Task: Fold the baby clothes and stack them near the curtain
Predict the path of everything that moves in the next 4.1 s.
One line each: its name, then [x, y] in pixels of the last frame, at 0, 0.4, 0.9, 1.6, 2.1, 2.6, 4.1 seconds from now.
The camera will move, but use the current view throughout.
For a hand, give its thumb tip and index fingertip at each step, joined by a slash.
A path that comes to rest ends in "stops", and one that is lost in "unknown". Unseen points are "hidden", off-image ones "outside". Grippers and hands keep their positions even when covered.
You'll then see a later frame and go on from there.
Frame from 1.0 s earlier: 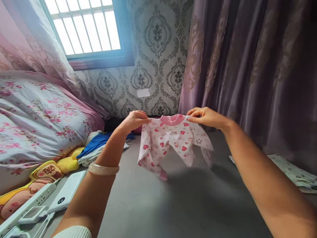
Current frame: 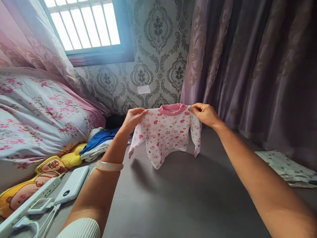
white and pink patterned baby shirt: [168, 134] [170, 131] [171, 135] [172, 160] [173, 196] [171, 190] [167, 170]
left hand: [150, 111]/[149, 114] [150, 109]/[149, 111] [149, 108]/[149, 111] [131, 130]/[133, 128] [146, 145]/[146, 146] [151, 150]/[151, 150] [150, 141]/[148, 146]
right hand: [188, 108]/[188, 110] [189, 107]/[188, 110] [192, 104]/[190, 107] [210, 121]/[204, 117] [189, 142]/[189, 142] [185, 148]/[186, 149] [179, 140]/[178, 141]

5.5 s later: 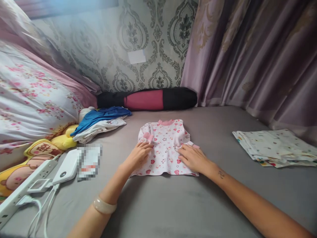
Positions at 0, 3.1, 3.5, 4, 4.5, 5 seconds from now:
left hand: [147, 153]/[155, 152] [118, 127]/[118, 125] [174, 149]/[175, 147] [201, 179]/[197, 170] [198, 174]/[195, 176] [202, 171]/[200, 174]
right hand: [181, 154]/[178, 155] [227, 128]/[229, 126] [202, 129]/[199, 127] [191, 135]/[189, 131] [192, 134]/[187, 135] [192, 133]/[188, 134]

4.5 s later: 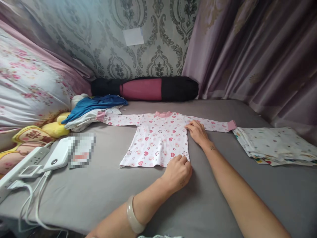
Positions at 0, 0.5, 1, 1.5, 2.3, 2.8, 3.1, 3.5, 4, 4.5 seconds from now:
left hand: [191, 168]/[188, 170] [195, 166]/[192, 167] [183, 151]/[183, 151] [168, 126]/[169, 124] [153, 116]/[156, 114] [155, 112]/[155, 113] [162, 114]/[160, 117] [171, 117]/[173, 118] [186, 121]/[185, 120] [189, 124]/[187, 119]
right hand: [189, 128]/[184, 128] [189, 126]/[185, 127] [190, 127]/[186, 126] [176, 115]/[173, 114] [172, 113]/[172, 113] [173, 112]/[172, 110] [195, 114]/[192, 113] [195, 116]/[192, 116] [190, 115]/[188, 116] [190, 114]/[188, 115]

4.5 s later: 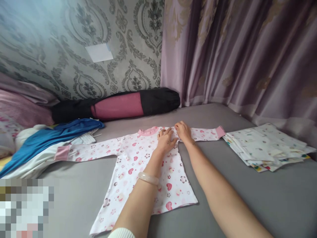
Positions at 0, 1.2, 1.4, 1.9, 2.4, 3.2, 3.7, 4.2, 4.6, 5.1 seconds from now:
white and pink patterned baby shirt: [148, 169] [147, 168] [147, 168] [147, 169] [149, 170] [152, 172] [155, 170] [153, 168] stops
left hand: [177, 139]/[175, 132] [178, 139]/[175, 132] [177, 139]/[175, 132] [178, 139]/[175, 132] [179, 139]/[176, 131] [178, 139]/[174, 130] [139, 137]/[139, 139] [136, 137]/[137, 139] [133, 137]/[134, 143] [131, 142]/[136, 137]
right hand: [176, 126]/[175, 127] [217, 131]/[216, 129] [218, 129]/[215, 128] [217, 116]/[215, 113] [212, 99]/[213, 99] [187, 102]/[190, 101] [171, 109]/[172, 109] [152, 128]/[153, 128] [156, 123]/[153, 126] [179, 112]/[175, 115]

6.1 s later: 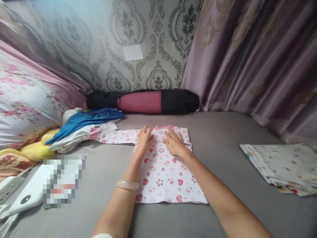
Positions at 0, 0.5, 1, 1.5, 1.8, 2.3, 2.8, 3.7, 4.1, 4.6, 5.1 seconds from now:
white and pink patterned baby shirt: [165, 162] [165, 162] [165, 162] [165, 162] [165, 162] [165, 162] [161, 161] stops
left hand: [152, 136]/[154, 130] [161, 140]/[164, 135] [161, 140]/[159, 134] [158, 138]/[155, 133] [156, 137]/[152, 132] [155, 139]/[154, 135] [150, 137]/[153, 134] [139, 131]/[141, 127] [137, 132]/[138, 126] [135, 132]/[137, 128] [138, 132]/[140, 128]
right hand: [165, 139]/[165, 132] [165, 139]/[167, 132] [172, 137]/[178, 131] [179, 135]/[185, 130] [179, 134]/[185, 128] [175, 135]/[180, 129] [164, 131]/[170, 126] [149, 135]/[153, 128] [149, 134]/[154, 128] [141, 136]/[143, 130] [143, 133]/[144, 128]

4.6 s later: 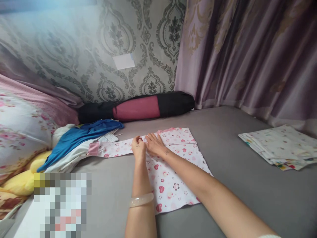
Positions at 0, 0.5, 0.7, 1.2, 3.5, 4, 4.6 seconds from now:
left hand: [139, 140]/[139, 135] [142, 140]/[142, 135] [149, 138]/[151, 135] [155, 143]/[157, 142] [103, 148]/[100, 146] [99, 147]/[97, 144] [109, 130]/[108, 123]
right hand: [145, 143]/[145, 136] [147, 139]/[147, 134] [162, 136]/[163, 129] [168, 136]/[172, 130] [156, 142]/[154, 136] [143, 143]/[143, 141] [136, 146]/[142, 138]

